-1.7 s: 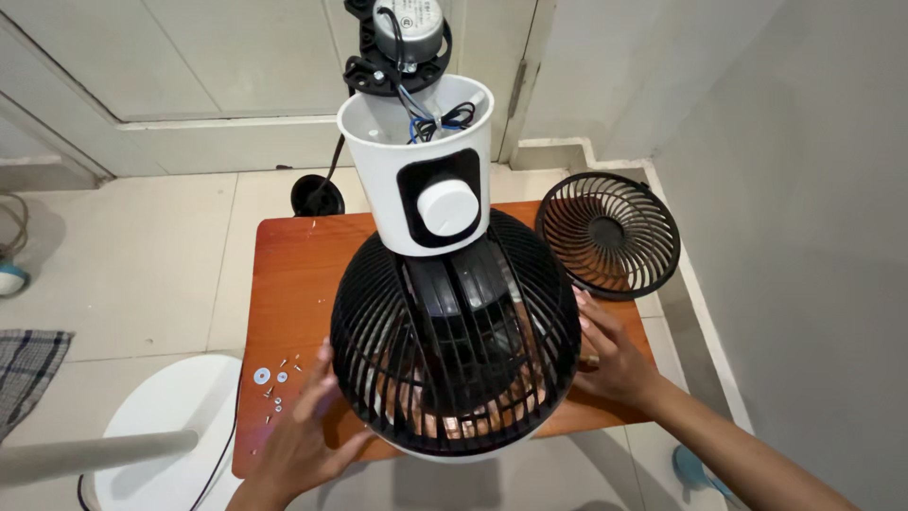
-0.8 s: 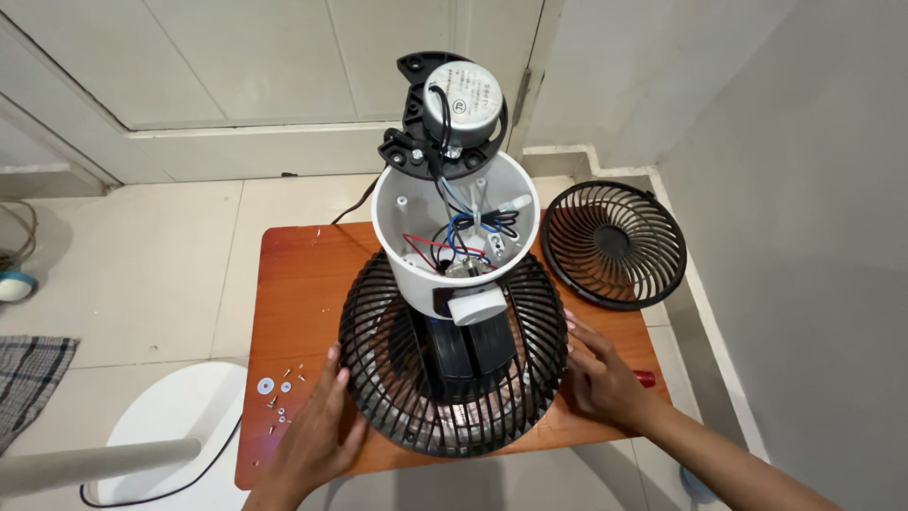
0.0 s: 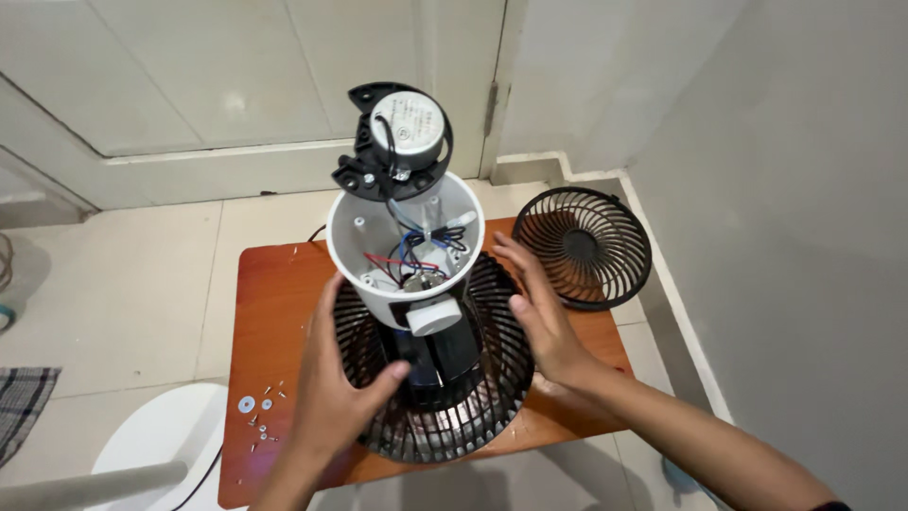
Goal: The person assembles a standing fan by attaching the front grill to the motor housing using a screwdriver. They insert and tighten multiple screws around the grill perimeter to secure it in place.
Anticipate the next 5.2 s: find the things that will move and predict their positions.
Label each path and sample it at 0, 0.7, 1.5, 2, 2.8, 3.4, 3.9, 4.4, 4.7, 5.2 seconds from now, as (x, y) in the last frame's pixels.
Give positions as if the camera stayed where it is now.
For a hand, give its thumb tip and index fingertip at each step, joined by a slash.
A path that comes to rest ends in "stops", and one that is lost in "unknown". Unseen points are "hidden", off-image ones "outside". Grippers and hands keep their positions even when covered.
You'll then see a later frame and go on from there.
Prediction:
black and white fan assembly: (423, 312) (433, 310) (434, 310) (411, 332) stops
red and yellow screwdriver: (607, 377) (607, 377) (579, 371) (645, 319) (398, 441) (410, 452) (418, 462) (435, 468) (422, 493) outside
small silver screw: hidden hidden hidden hidden hidden (338, 448) (347, 451) (381, 451) (386, 470) (406, 468)
left hand: (406, 363)/(336, 273) (367, 339)/(327, 297) (341, 368)/(321, 319) (242, 424)/(246, 406) (298, 424)/(295, 416) (339, 459)/(326, 442) (350, 459)/(336, 443) (379, 463)/(371, 442) (385, 476)/(374, 465) (403, 474)/(391, 462)
right hand: (512, 298)/(496, 249) (508, 306)/(490, 264) (576, 376)/(573, 361) (648, 334)/(650, 303) (425, 446)/(420, 417) (445, 461)/(442, 433) (451, 472)/(446, 442) (472, 473)/(459, 451) (453, 508)/(436, 479) outside/(397, 499)

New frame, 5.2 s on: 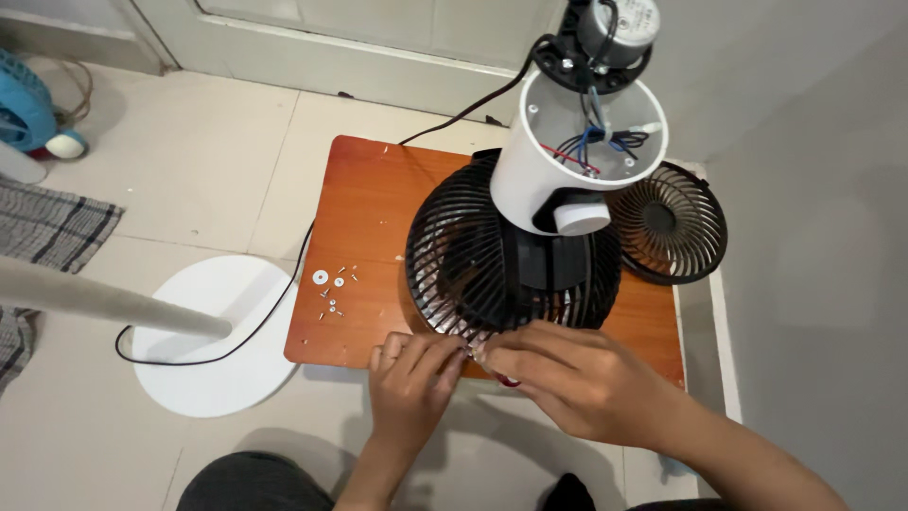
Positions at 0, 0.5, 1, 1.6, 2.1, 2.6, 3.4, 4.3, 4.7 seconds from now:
red and yellow screwdriver: (494, 363) (478, 364) (475, 363) (477, 357) (480, 343) (484, 343) (480, 342) (467, 340) (484, 332)
left hand: (461, 356)/(457, 340) (455, 356)/(457, 345) (458, 353)/(457, 349) (460, 356)/(445, 345) (449, 356)/(423, 321) (446, 357)/(418, 321) (446, 356)/(421, 321) (457, 357)/(454, 335) (471, 360)/(457, 337)
right hand: (515, 381)/(493, 354) (494, 384)/(475, 360) (491, 383)/(471, 361) (496, 372)/(475, 344) (494, 364)/(480, 329) (505, 361)/(486, 329) (514, 347)/(486, 328) (478, 351)/(463, 309) (457, 353)/(508, 331)

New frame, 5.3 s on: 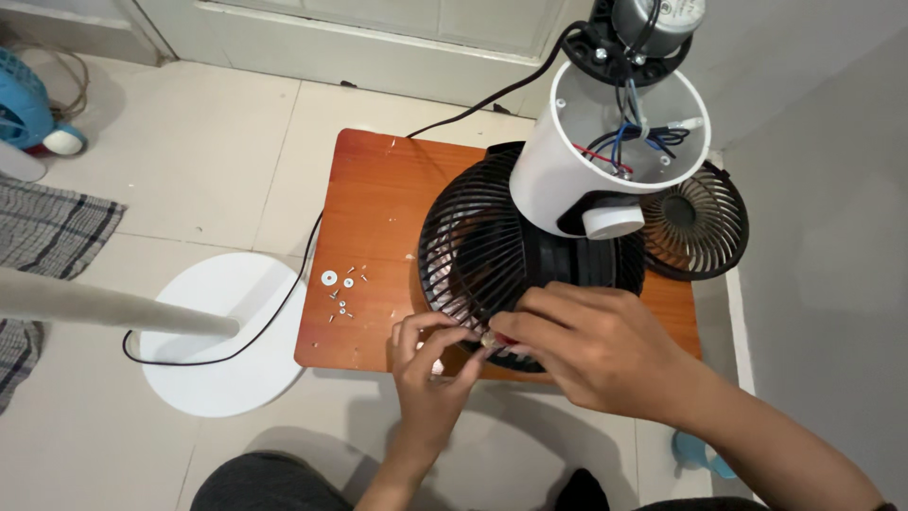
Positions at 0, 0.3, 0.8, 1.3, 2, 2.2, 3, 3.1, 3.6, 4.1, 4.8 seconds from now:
left hand: (484, 351)/(469, 334) (475, 355)/(473, 332) (489, 352)/(475, 327) (449, 344)/(449, 320) (486, 356)/(469, 338) (483, 355)/(471, 334) (476, 357)/(464, 333) (479, 359)/(465, 335) (469, 352)/(459, 333) (450, 350)/(448, 332) (477, 349)/(464, 334)
right hand: (515, 351)/(501, 324) (498, 362)/(521, 333) (485, 369)/(499, 315) (489, 359)/(523, 327) (504, 374)/(491, 338) (498, 373)/(503, 342) (453, 375)/(492, 332) (458, 379)/(478, 321) (510, 363)/(489, 332) (487, 362)/(520, 336) (500, 358)/(496, 321)

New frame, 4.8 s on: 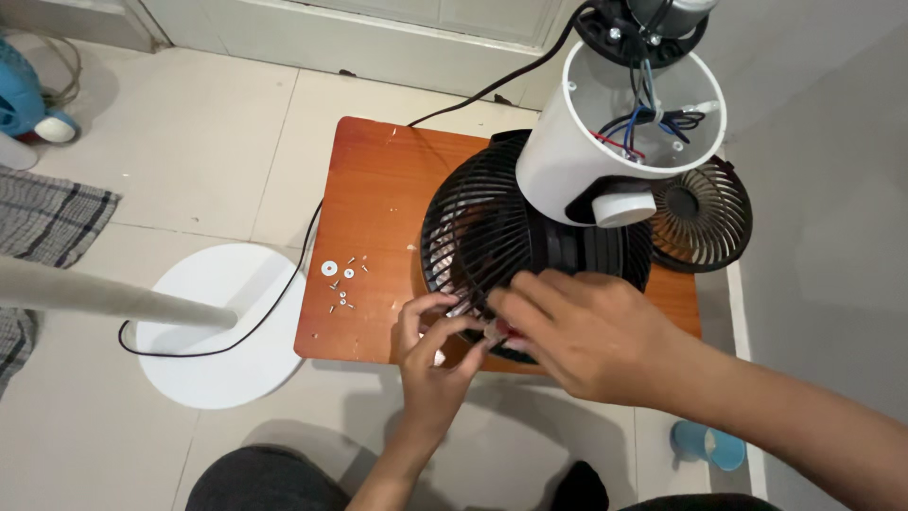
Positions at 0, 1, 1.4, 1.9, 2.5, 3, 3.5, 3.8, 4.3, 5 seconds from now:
red and yellow screwdriver: (499, 334) (496, 329) (506, 327) (564, 316) (589, 319) (605, 314) (643, 336) (649, 340) (675, 351) (715, 373)
small silver screw: hidden hidden hidden hidden hidden (396, 319) (499, 352) (504, 352) (547, 347) hidden
left hand: (488, 343)/(475, 327) (499, 362)/(460, 318) (373, 311)/(371, 289) (339, 318)/(324, 306) (336, 310)/(322, 305) (395, 328)/(391, 315) (494, 352)/(492, 337) (497, 354)/(496, 341) (539, 358)/(537, 340) (631, 366)/(638, 352)
right hand: (515, 351)/(510, 313) (517, 353)/(510, 320) (513, 334)/(512, 310) (579, 333)/(587, 298) (607, 326)/(617, 290) (631, 326)/(644, 284) (676, 348)/(702, 306) (681, 350)/(708, 310) (699, 363)/(730, 329) (722, 393)/(748, 369)

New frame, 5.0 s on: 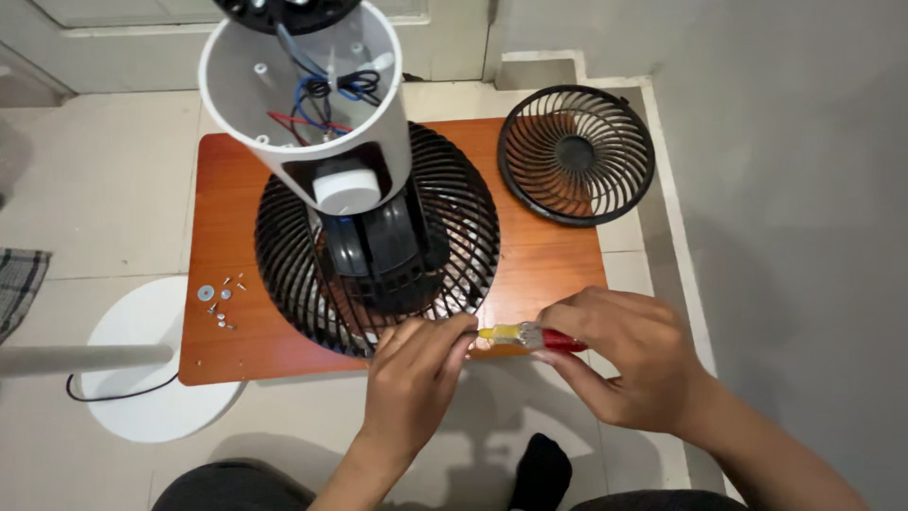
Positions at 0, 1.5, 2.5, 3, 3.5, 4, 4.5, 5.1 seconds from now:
red and yellow screwdriver: (522, 335) (542, 319) (527, 304) (524, 280) (512, 245) (506, 266) (500, 286) (490, 279)
left hand: (471, 339)/(469, 324) (481, 297)/(507, 265) (442, 321)/(444, 290) (438, 317)/(445, 295) (434, 321)/(443, 301) (436, 322)/(439, 304) (430, 322)/(443, 302) (437, 314)/(446, 289)
right hand: (538, 353)/(546, 325) (558, 336)/(567, 315) (545, 315)/(549, 303) (537, 294)/(538, 269) (513, 276)/(458, 235) (460, 305)/(490, 266) (479, 309)/(484, 282) (496, 295)/(475, 261)

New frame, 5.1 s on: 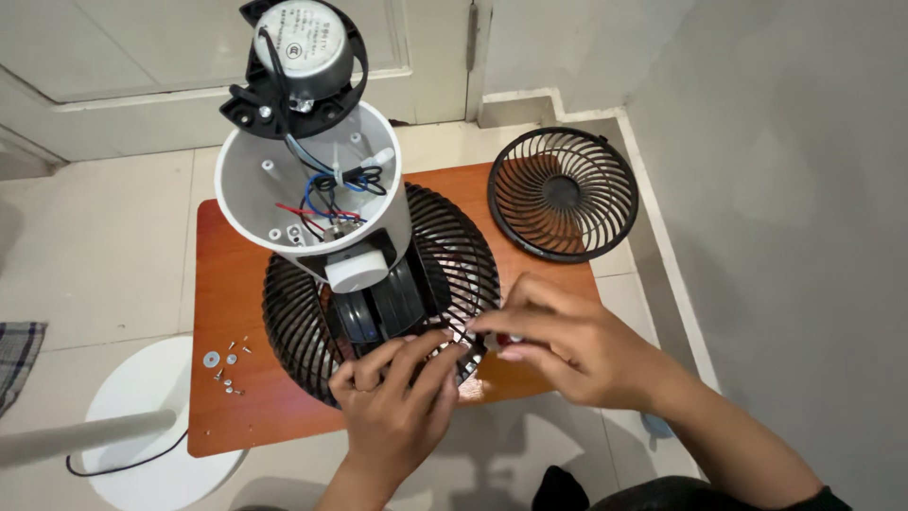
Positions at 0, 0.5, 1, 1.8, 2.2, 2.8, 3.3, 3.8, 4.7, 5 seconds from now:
red and yellow screwdriver: (499, 339) (516, 331) (510, 334) (503, 342) (499, 346) (500, 345) (500, 344) hidden hidden hidden
left hand: (448, 370)/(456, 347) (489, 354)/(478, 333) (494, 351)/(484, 322) (483, 351)/(481, 328) (487, 364)/(477, 327) (483, 349)/(478, 329) (481, 356)/(481, 335) (481, 360)/(475, 327) (431, 373)/(413, 339) (434, 385)/(409, 349)
right hand: (507, 354)/(484, 322) (474, 349)/(520, 328) (514, 353)/(516, 328) (511, 363)/(489, 315) (482, 369)/(511, 331) (510, 365)/(492, 325) (470, 366)/(511, 333) (482, 357)/(502, 326) (504, 353)/(502, 333) (490, 358)/(505, 332)

